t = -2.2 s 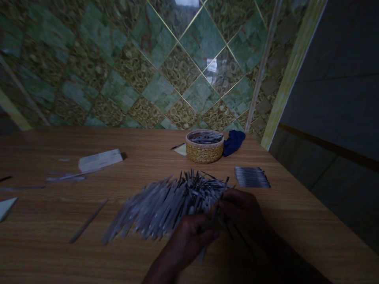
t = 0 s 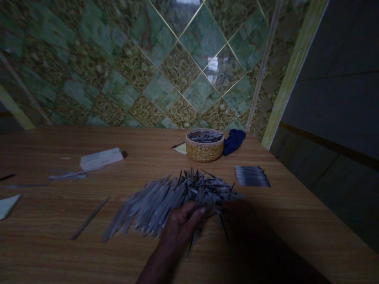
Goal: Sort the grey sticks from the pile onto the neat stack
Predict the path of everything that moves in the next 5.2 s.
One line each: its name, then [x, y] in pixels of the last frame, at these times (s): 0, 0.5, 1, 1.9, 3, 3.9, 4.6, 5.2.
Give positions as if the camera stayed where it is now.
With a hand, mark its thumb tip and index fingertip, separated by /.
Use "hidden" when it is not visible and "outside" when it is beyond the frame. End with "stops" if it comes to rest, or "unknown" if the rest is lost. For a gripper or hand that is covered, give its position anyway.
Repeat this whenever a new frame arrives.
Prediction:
grey translucent stick (pen barrel): [200, 219] [199, 220] [202, 224] [210, 225] [207, 233] [212, 226] stops
left hand: [203, 211]/[204, 222] [203, 210]/[202, 223] [207, 214]/[205, 228] [215, 225]/[210, 238] [218, 224]/[212, 246] [218, 230]/[208, 247] [216, 235]/[209, 251] [216, 233]/[209, 248]
right hand: [224, 213]/[221, 215] [228, 212]/[225, 214] [225, 214]/[225, 216] [226, 196]/[222, 200] [223, 198]/[219, 199] [228, 212]/[224, 214] [225, 212]/[234, 224] [224, 208]/[234, 220]

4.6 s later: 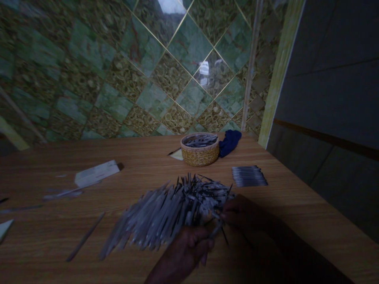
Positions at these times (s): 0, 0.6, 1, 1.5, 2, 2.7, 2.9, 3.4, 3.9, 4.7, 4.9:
grey translucent stick (pen barrel): [210, 235] [210, 235] [210, 233] [210, 233] [209, 231] [211, 227] [212, 224] [211, 220] [233, 196] [254, 176] [260, 177]
left hand: [213, 243]/[207, 260] [213, 240]/[207, 257] [213, 238]/[208, 255] [213, 239]/[207, 254] [211, 240]/[203, 252] [213, 231]/[209, 250] [212, 231]/[206, 245] [213, 227]/[203, 240] [203, 213]/[203, 222] [194, 217]/[196, 229] [193, 222]/[195, 232]
right hand: [222, 217]/[232, 229] [221, 214]/[231, 225] [220, 215]/[229, 224] [221, 216]/[230, 225] [221, 217]/[225, 223] [223, 204]/[230, 213] [224, 205]/[230, 213] [221, 210]/[219, 208] [233, 198]/[234, 200] [252, 175]/[249, 175] [242, 185]/[241, 189]

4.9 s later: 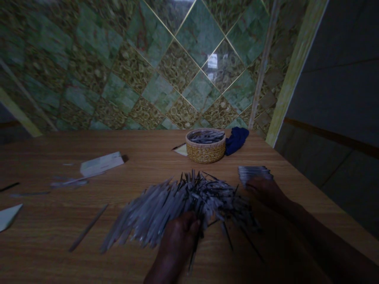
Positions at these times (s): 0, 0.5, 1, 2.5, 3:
grey translucent stick (pen barrel): hidden hidden hidden [186, 209] [194, 214]
left hand: [196, 223]/[198, 233] [185, 223]/[190, 229] unknown
right hand: [250, 186]/[248, 190] [220, 225]/[222, 229] [209, 229]/[212, 228] [219, 228]/[217, 226] [212, 227]/[212, 222]

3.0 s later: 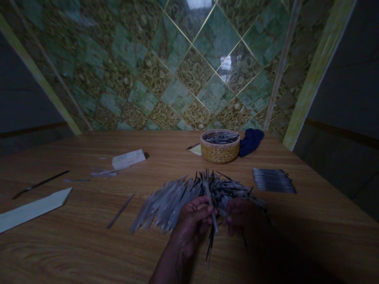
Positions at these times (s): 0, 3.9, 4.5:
grey translucent stick (pen barrel): [211, 206] [228, 223] [218, 218]
left hand: [215, 207]/[211, 200] [236, 232]/[228, 238] [224, 214]/[219, 222]
right hand: [227, 220]/[227, 216] [239, 224]/[236, 226] [238, 224]/[238, 224]

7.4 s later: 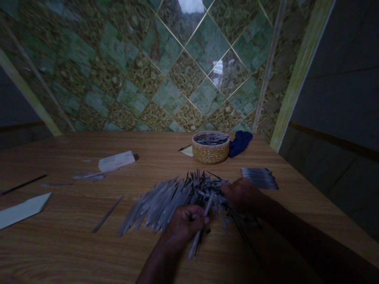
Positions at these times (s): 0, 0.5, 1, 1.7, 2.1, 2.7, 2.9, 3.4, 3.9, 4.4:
grey translucent stick (pen barrel): [202, 223] [203, 228] [203, 232] [212, 224] [206, 212] [203, 217] [209, 220] [216, 224] [215, 228] [214, 230]
left hand: [210, 219]/[206, 224] [212, 224]/[210, 226] [211, 227]/[209, 231] [217, 220]/[218, 221] [208, 210]/[210, 209] [208, 211]/[210, 214] [213, 218]/[215, 220] [222, 226]/[222, 236] [222, 230]/[218, 241] [220, 231]/[218, 241]
right hand: [229, 194]/[226, 195] [229, 195]/[229, 199] [229, 198]/[232, 201] [226, 199]/[226, 200] [223, 214]/[223, 214] [214, 229]/[212, 230] [220, 211]/[221, 209] [231, 197]/[230, 195] [230, 202]/[229, 200] [230, 205]/[227, 204]

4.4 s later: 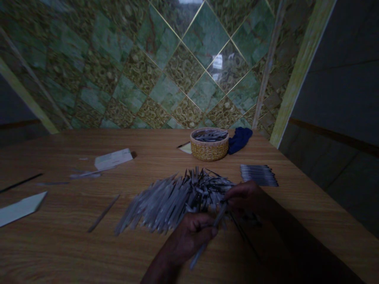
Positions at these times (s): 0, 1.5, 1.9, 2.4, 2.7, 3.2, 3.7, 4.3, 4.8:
grey translucent stick (pen barrel): [212, 230] [212, 230] [212, 230] [212, 230] [215, 222] [218, 216] [213, 215] [240, 187] [268, 173]
left hand: [218, 230]/[215, 241] [217, 233]/[210, 242] [217, 233]/[208, 241] [218, 232]/[207, 239] [211, 229]/[211, 238] [210, 224]/[213, 227] [214, 222]/[211, 230] [206, 202]/[206, 206] [211, 209]/[208, 218]
right hand: [228, 204]/[225, 203] [227, 205]/[230, 208] [227, 205]/[228, 208] [226, 204]/[228, 207] [224, 201]/[230, 208] [225, 198]/[230, 207] [219, 209]/[215, 206] [243, 188]/[240, 189] [261, 167]/[258, 169]

